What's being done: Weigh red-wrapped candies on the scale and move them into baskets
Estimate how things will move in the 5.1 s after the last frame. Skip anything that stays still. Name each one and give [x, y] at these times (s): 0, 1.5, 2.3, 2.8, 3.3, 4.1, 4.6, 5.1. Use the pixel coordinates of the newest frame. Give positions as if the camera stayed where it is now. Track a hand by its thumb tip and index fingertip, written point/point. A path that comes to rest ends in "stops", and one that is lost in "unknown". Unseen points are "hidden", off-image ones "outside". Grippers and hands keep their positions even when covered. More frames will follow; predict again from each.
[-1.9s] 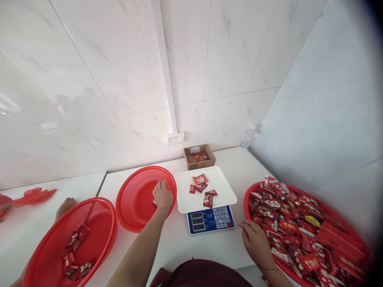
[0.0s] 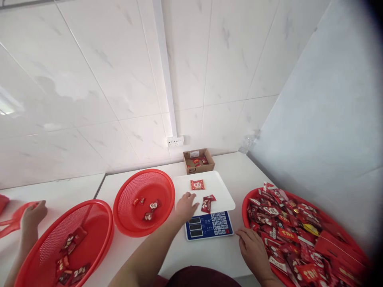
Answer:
orange and white candy packet: [197, 184] [196, 190] [147, 197] stops
red and yellow snack packet: hidden hidden hidden hidden [270, 211] [196, 196] stops
small red packet with gold label: hidden hidden hidden hidden hidden [218, 209] [211, 197] [211, 197]
left hand: [196, 203]/[195, 196] [164, 222]/[166, 212] [165, 216]/[166, 208] [186, 218]/[186, 208] [207, 218]/[206, 210] [197, 221]/[195, 220] [190, 229]/[188, 228] [201, 229]/[199, 229]
right hand: [239, 236]/[235, 233] [201, 192]/[196, 188] [288, 222]/[294, 210] [306, 233]/[315, 226] [280, 207]/[269, 208] [212, 209]/[214, 208] [260, 220]/[256, 211] [308, 251]/[314, 240]

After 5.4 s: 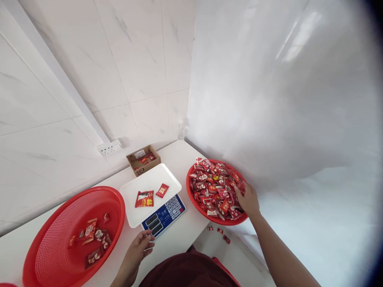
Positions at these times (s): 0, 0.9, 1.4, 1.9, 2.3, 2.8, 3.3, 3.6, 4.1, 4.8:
red plastic mesh basket: [75, 238] [75, 238] [75, 238] [75, 238] [75, 238] [75, 238] [75, 238] [75, 238] [89, 247] outside
red plastic mesh basket: outside outside outside outside outside outside outside outside outside [8, 251]
pinkish red candy packet: hidden hidden [196, 184] [157, 225] [158, 194] [156, 181] stops
small red and gold candy: hidden hidden hidden [149, 217] [136, 214] [138, 207] [140, 200] stops
left hand: [152, 233]/[151, 232] [156, 231]/[156, 232] [164, 223]/[163, 217] [149, 217]/[152, 222] [143, 209]/[141, 213] [149, 202]/[146, 197] [122, 235]/[124, 234] [81, 261]/[70, 259] [45, 282]/outside outside/[35, 284]
right hand: [235, 187]/[241, 181] [206, 177]/[207, 174] [199, 173]/[194, 180] [152, 215]/[152, 222] [155, 188]/[152, 188] [156, 196]/[153, 189] [175, 202]/[172, 197] [179, 211]/[177, 207] [179, 215]/[177, 212] [181, 216]/[177, 214]

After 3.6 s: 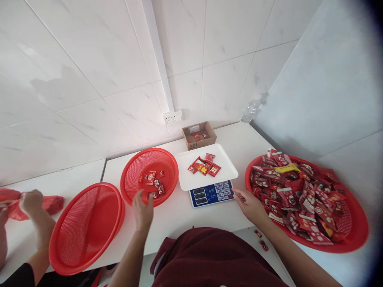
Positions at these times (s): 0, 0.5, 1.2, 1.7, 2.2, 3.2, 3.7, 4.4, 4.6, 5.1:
red plastic mesh basket: [150, 178] [151, 187] [88, 243] stops
red plastic mesh basket: [87, 228] [83, 231] [117, 169] [137, 164] [150, 181] stops
red and yellow snack packet: [202, 166] [202, 166] [202, 166] [202, 166] [202, 166] [202, 166] [202, 166] [182, 167] [144, 182] [144, 182]
small red packet with gold label: [214, 170] [214, 170] [214, 170] [214, 170] [213, 171] [153, 170] stops
pinkish red candy packet: [209, 157] [209, 157] [209, 157] [209, 157] [209, 157] [209, 157] [209, 157] [209, 157] [209, 157] [201, 161]
small red and gold candy: [193, 169] [193, 169] [193, 169] [193, 169] [193, 169] [189, 170] [171, 171] [141, 173] stops
left hand: [151, 194]/[144, 189] [130, 194]/[117, 193] [117, 199]/[125, 193] [145, 182]/[146, 180] [173, 200]/[171, 201] [169, 187]/[170, 187] [171, 201]/[173, 192] stops
right hand: [235, 195]/[230, 190] [234, 198]/[229, 194] [234, 200]/[229, 196] [227, 199]/[223, 195] [213, 176]/[211, 170] [195, 175]/[190, 170] [180, 169]/[177, 165] [194, 166]/[190, 160] [181, 163]/[179, 154] [202, 163]/[198, 160]

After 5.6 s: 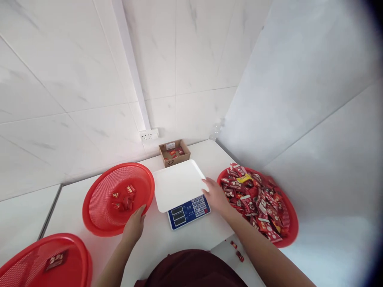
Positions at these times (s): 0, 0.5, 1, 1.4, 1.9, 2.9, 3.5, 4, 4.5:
long red and white snack packet: hidden hidden hidden hidden hidden hidden [266, 194] [216, 187] [172, 208]
red and white candy packet: hidden hidden hidden hidden hidden hidden hidden [229, 203] [200, 205]
left hand: [143, 214]/[145, 205] [142, 213]/[144, 204] [139, 209]/[140, 200] [150, 207]/[149, 199] [156, 209]/[157, 202] [160, 218]/[161, 211] [164, 219]/[165, 211] [183, 212]/[181, 204] [168, 201]/[172, 203]
right hand: [204, 188]/[200, 179] [237, 185]/[233, 182] [210, 183]/[209, 174] [231, 184]/[227, 179] unknown

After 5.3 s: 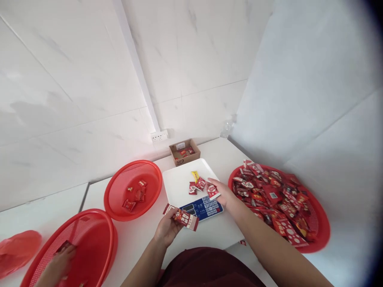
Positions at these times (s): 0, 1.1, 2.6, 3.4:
long red and white snack packet: [181, 217] [184, 224] [177, 229] [175, 229]
red and white candy packet: [212, 191] [201, 184] stops
slim red snack packet: hidden hidden [211, 203] [218, 209]
left hand: [177, 208]/[179, 209] [183, 214]/[184, 212] [175, 217]/[176, 216] [173, 217]/[172, 216]
right hand: [205, 178]/[206, 180] [272, 210]/[269, 205] [198, 184]/[198, 183] [206, 191]/[203, 193]

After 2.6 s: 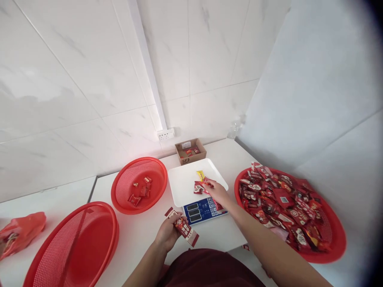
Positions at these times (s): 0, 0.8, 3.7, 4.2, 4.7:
red plastic mesh basket: [73, 247] [73, 247] hidden [145, 197] [144, 197]
red plastic mesh basket: [139, 185] [139, 185] [139, 185] [77, 259] [72, 248]
long red and white snack packet: [182, 226] [179, 226] [234, 207] stops
slim red snack packet: [217, 203] [224, 210] [243, 242] stops
right hand: [204, 183]/[204, 182] [212, 191]/[209, 193] [227, 212]/[224, 210] stops

